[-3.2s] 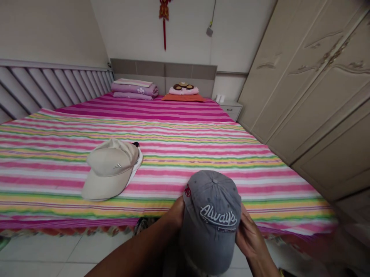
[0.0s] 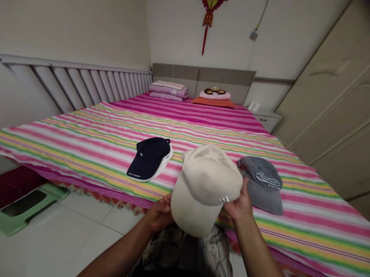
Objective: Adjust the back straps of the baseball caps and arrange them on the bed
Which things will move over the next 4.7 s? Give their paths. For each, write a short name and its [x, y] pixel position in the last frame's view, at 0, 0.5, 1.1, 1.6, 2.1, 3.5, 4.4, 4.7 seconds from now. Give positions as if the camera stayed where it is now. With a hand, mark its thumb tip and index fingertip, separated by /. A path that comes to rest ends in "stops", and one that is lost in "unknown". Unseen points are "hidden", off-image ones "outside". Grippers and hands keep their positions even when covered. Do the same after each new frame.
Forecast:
beige baseball cap: [205, 187] [194, 209] [204, 225] [203, 243] [201, 253] [194, 254] [196, 259] [196, 260]
right hand: [246, 175]/[223, 169] [227, 180]/[206, 187] [241, 217]/[223, 218] [262, 210]/[256, 222] [235, 218]/[233, 228] [219, 222]/[224, 232] [211, 220]/[215, 234] [212, 218]/[216, 231]

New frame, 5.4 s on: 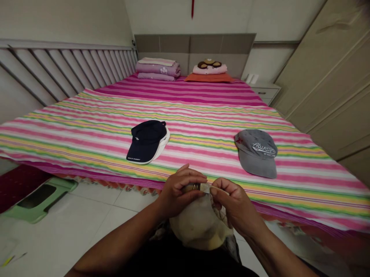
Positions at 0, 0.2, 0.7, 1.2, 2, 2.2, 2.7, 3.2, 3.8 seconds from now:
left hand: [205, 194]/[208, 183] [205, 193]/[207, 183] [206, 198]/[207, 187] [201, 199]/[204, 186] [202, 193]/[194, 197] [204, 198]/[196, 199] [200, 193]/[196, 192] [208, 203]/[201, 209] [201, 195]/[194, 201]
right hand: [208, 186]/[216, 196] [209, 186]/[213, 194] [214, 186]/[212, 192] [213, 188]/[210, 196] [209, 204]/[210, 199] [206, 208]/[199, 194] [206, 207]/[200, 198] [215, 187]/[207, 191] [215, 188]/[206, 190]

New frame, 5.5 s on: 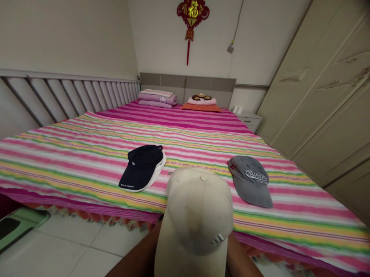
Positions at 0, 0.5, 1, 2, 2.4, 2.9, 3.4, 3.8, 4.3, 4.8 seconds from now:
beige baseball cap: hidden [201, 220] [199, 210] [217, 167] [215, 170] stops
navy baseball cap: [141, 165] [141, 165] [141, 165] [141, 165] [141, 165] [141, 165] [141, 161] [154, 161] [187, 216] [192, 229]

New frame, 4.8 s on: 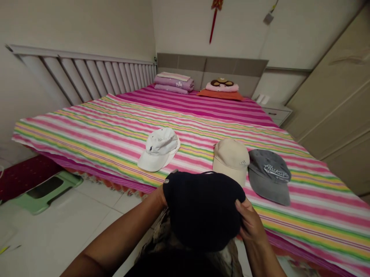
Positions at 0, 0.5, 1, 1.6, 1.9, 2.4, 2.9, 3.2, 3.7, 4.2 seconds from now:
navy baseball cap: [203, 209] [206, 223] [211, 237] [211, 237] [210, 237] [208, 237] [204, 230] [204, 230] [204, 231] [205, 234]
left hand: [181, 168]/[189, 180] [190, 179]/[194, 182] [211, 202]/[214, 193] [224, 207]/[218, 199] [221, 214]/[220, 203] [218, 213]/[219, 200] [205, 185]/[206, 183] [205, 186]/[206, 184] [206, 190]/[207, 187] [209, 195]/[209, 189]
right hand: [233, 199]/[227, 188] [255, 212]/[233, 210] [269, 219]/[260, 231] [222, 208]/[223, 207] [221, 199]/[223, 205] [221, 199]/[221, 208] [223, 198]/[227, 209] [220, 197]/[225, 208] [218, 197]/[221, 208] [215, 197]/[218, 209]

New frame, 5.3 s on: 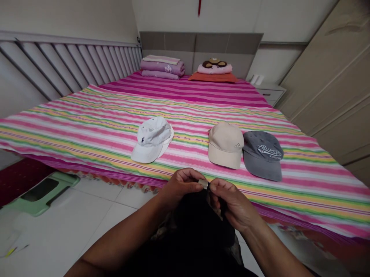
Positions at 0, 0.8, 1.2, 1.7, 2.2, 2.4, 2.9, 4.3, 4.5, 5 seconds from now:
navy baseball cap: [202, 221] [201, 222] [201, 222] [201, 223] [200, 224] [200, 225] [200, 225] [197, 227] stops
right hand: [210, 185]/[214, 193] [212, 186]/[217, 197] [213, 186]/[220, 198] [210, 186]/[217, 198] [210, 185]/[213, 195] [206, 186]/[206, 194] [209, 188]/[211, 192] [208, 188]/[206, 192] [208, 190]/[210, 198] [207, 191]/[207, 194]

